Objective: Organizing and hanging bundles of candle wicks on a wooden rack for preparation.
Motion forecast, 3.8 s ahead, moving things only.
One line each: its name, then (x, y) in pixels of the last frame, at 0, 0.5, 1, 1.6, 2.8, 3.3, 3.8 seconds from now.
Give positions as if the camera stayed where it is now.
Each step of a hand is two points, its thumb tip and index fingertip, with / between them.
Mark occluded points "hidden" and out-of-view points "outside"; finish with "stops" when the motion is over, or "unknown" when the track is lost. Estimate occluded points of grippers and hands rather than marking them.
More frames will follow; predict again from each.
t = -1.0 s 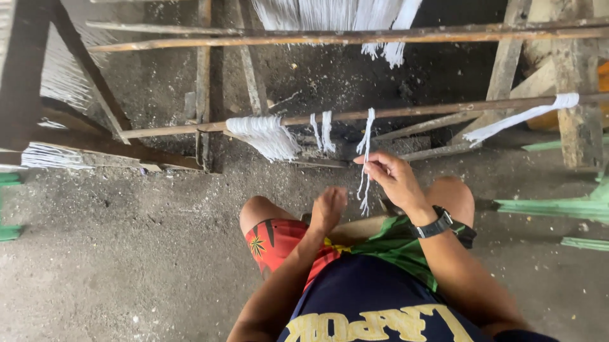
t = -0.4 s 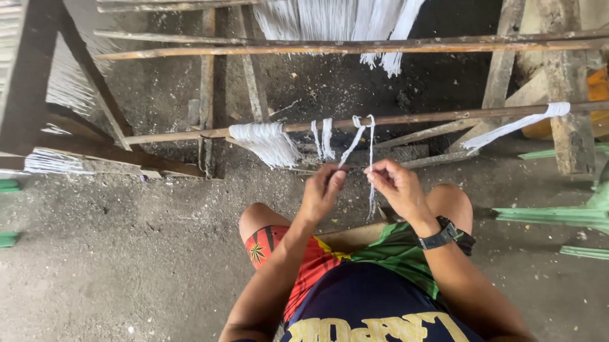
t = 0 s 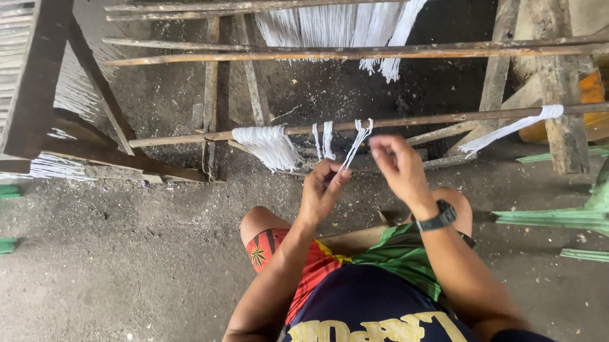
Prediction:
small bundle of white candle wicks: (356, 145) (356, 138) (370, 161) (362, 157) (360, 144) (366, 156) (366, 155)
left hand: (349, 173)/(348, 174) (329, 176)/(339, 181) (352, 179)/(343, 165) (353, 184)/(351, 184) (321, 188)/(325, 189) (371, 194)/(366, 194) (365, 192)/(366, 194)
right hand: (372, 154)/(370, 148) (379, 151)/(374, 144) (370, 171)/(369, 164) (363, 179)/(363, 175) (380, 170)/(380, 166) (367, 184)/(367, 183) (365, 186)/(366, 181)

